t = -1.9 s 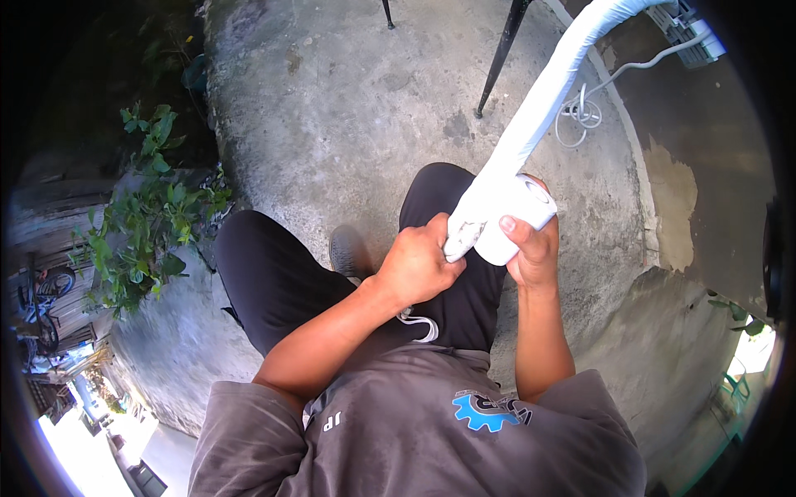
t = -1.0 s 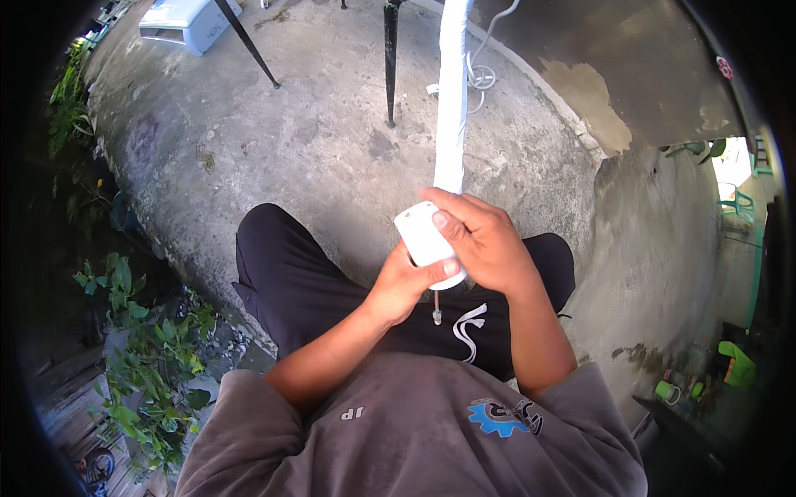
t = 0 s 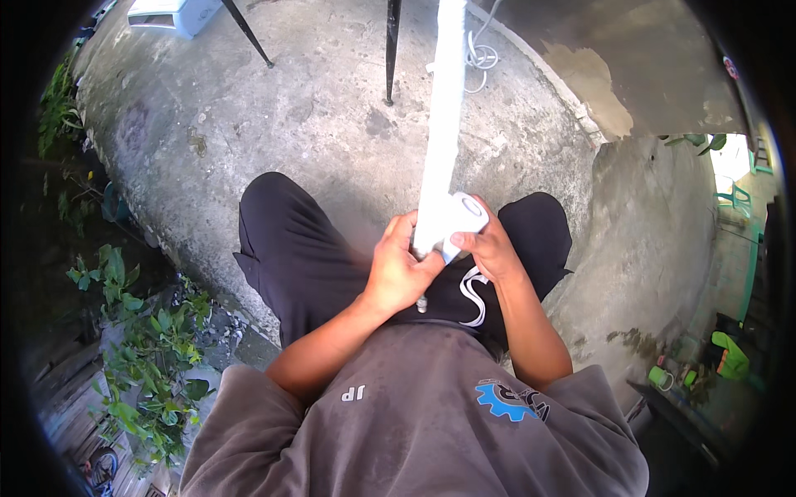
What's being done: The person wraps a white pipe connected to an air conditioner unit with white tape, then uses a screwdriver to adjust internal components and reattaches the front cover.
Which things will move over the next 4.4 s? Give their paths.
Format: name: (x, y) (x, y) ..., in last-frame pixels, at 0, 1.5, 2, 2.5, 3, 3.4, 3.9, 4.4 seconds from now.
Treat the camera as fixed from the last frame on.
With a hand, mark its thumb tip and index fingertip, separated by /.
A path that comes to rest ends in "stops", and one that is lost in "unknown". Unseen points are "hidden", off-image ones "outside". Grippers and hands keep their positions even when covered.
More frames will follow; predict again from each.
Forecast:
white tape roll: (464, 220) (414, 240) (429, 247) (454, 264) (467, 286) (441, 300) (392, 292) (427, 295)
white tape-wrapped pipe: (444, 124) (455, 112) (438, 119) (443, 143) (446, 152) (444, 162) (441, 147) (440, 150)
left hand: (440, 253)/(430, 213) (390, 235)/(412, 231) (442, 269)/(435, 229) (432, 315)/(413, 290) (425, 297)/(419, 295) (436, 335)/(423, 284) (395, 301)/(416, 287) (401, 281)/(413, 280)
right hand: (455, 230)/(448, 200) (454, 182)/(399, 176) (420, 203)/(406, 199) (443, 257)/(441, 222) (453, 302)/(465, 256) (426, 309)/(443, 265) (433, 232)/(417, 225) (423, 241)/(405, 230)

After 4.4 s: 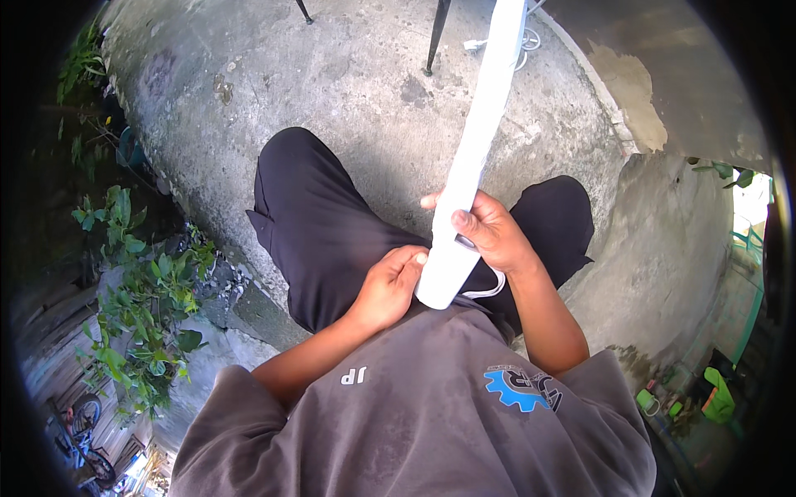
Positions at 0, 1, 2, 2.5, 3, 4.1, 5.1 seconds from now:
white tape roll: (446, 273) (418, 252) (455, 230) (465, 235) (435, 220) (477, 183) (461, 164)
white tape-wrapped pipe: (483, 124) (478, 116) (467, 106) (470, 99) (479, 89) (470, 86) (462, 82)
left hand: (422, 255)/(433, 256) (407, 287)/(397, 237) (422, 212)/(437, 232) (435, 213)/(434, 224) (442, 248)/(421, 199) (446, 191)/(439, 193) (419, 151)/(444, 175)
right hand: (453, 215)/(434, 202) (444, 199)/(432, 206) (442, 211)/(433, 188) (466, 214)/(468, 196) (500, 187)/(478, 188) (473, 176)/(470, 155) (456, 154)/(425, 142)

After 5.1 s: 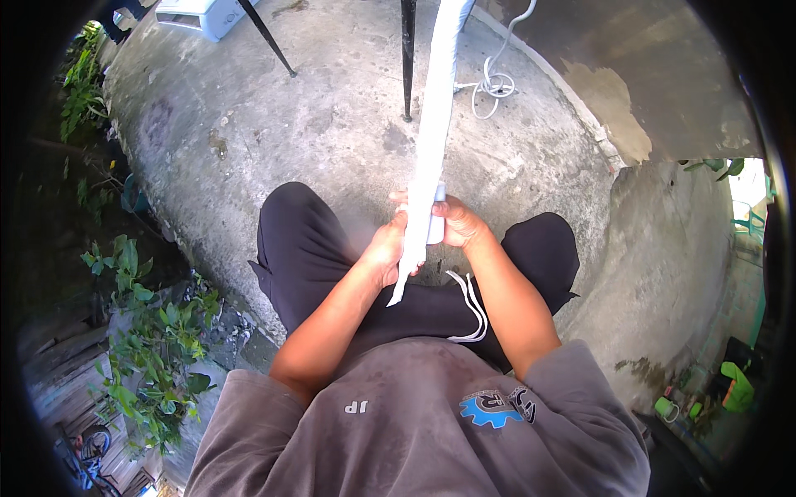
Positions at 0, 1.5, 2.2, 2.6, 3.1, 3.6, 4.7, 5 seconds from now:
white tape roll: (437, 214) (468, 275) (504, 267) (487, 277) (602, 310) (494, 167) stops
white tape-wrapped pipe: (433, 130) (451, 122) (433, 120) (427, 123) (423, 125) (422, 126) (438, 110) (432, 109)
left hand: (397, 205)/(423, 225) (468, 226)/(475, 228) (444, 229)/(459, 227) (457, 239)/(462, 237) (451, 226)/(462, 223) (456, 232)/(460, 228) (459, 188)/(461, 181) (458, 226)/(463, 223)
right hand: (429, 207)/(402, 195) (516, 273)/(476, 233) (518, 282)/(487, 248) (502, 315)/(458, 261) (605, 330)/(597, 277) (488, 177)/(508, 158) (441, 255)/(454, 258) (458, 262)/(468, 259)

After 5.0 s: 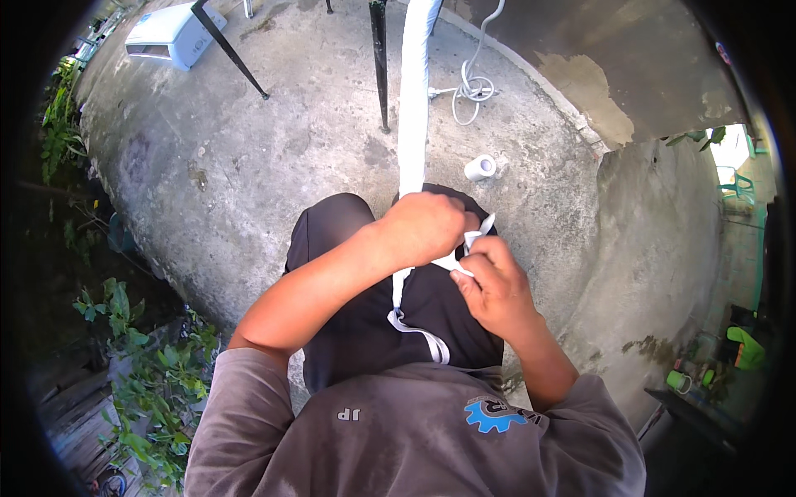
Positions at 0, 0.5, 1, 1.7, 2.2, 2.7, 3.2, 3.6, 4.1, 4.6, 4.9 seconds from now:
white tape-wrapped pipe: (413, 118) (412, 127) (414, 137) (417, 135) (414, 136) (416, 145) (416, 137) (417, 134) (409, 128) (399, 140) (401, 147)
left hand: (453, 237)/(458, 233) (407, 225)/(422, 212) (420, 247)/(421, 227) (434, 250)/(424, 232) (415, 252)/(406, 248) (371, 261)/(357, 278) (344, 221)/(338, 224) (331, 205)/(319, 207) (411, 241)/(407, 222) (406, 248)/(407, 227) (410, 243)/(392, 196)
right hand: (458, 274)/(468, 270) (457, 251)/(464, 241) (447, 236)/(444, 235) (456, 236)/(439, 241) (437, 240)/(428, 244) (429, 188)/(429, 179) (415, 233)/(415, 212) (396, 219)/(407, 213) (414, 185)/(404, 186) (413, 223)/(409, 240) (404, 218)/(397, 227)

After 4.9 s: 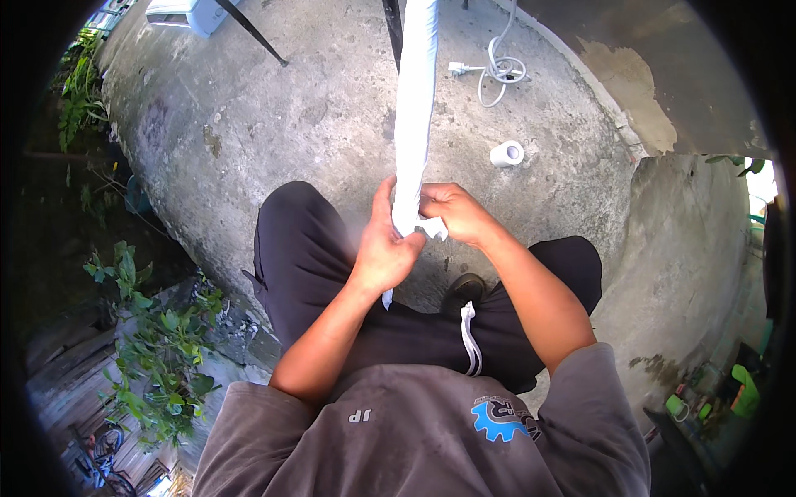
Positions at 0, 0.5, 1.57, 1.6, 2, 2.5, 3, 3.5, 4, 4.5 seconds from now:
white tape-wrapped pipe: (413, 124) (415, 128) (426, 137) (426, 136) (425, 129) (435, 131) stops
left hand: (414, 232)/(400, 178) (426, 216)/(421, 185) (415, 229)/(427, 219) (413, 230)/(428, 219) (411, 224)/(421, 212) (416, 223)/(412, 221) (425, 245)/(413, 244) (419, 252)/(401, 256) (426, 253)/(405, 263) (436, 229)/(434, 219)
right hand: (412, 203)/(404, 211) (429, 197)/(421, 204) (440, 234)/(442, 226) (441, 231)/(443, 223) (431, 209)/(425, 210) (449, 230)/(439, 234) (434, 231)/(431, 236) (450, 219)/(443, 218) (443, 236)/(436, 220) (441, 250)/(439, 240)

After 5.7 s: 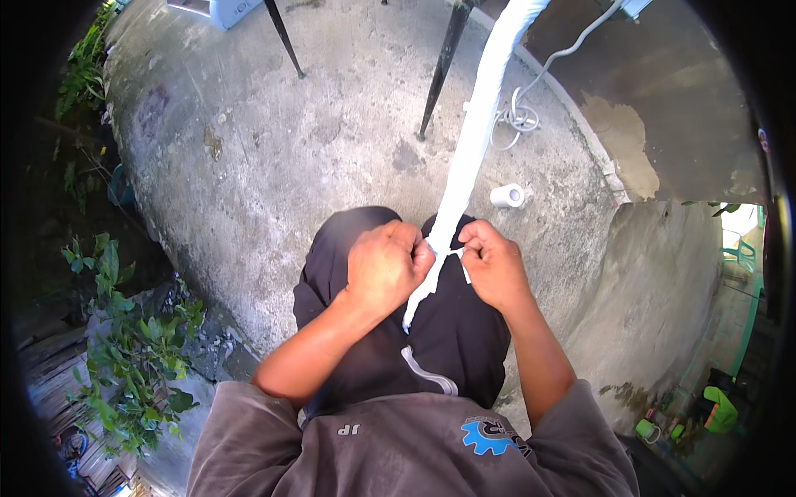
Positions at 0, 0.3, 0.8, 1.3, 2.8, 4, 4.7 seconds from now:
white tape-wrapped pipe: (473, 143) (487, 99) (472, 85) (471, 109) hidden hidden hidden
open air conditioner unit: (634, 6) (634, 6) (634, 6) (634, 6) (634, 6) outside outside
left hand: (420, 249)/(413, 246) (467, 238)/(447, 201) (434, 225)/(424, 191) (415, 253)/(404, 229) (168, 82)/(175, 114) unknown
right hand: (471, 250)/(463, 242) (491, 152)/(499, 124) (442, 129)/(457, 106) (452, 147)/(470, 127) unknown

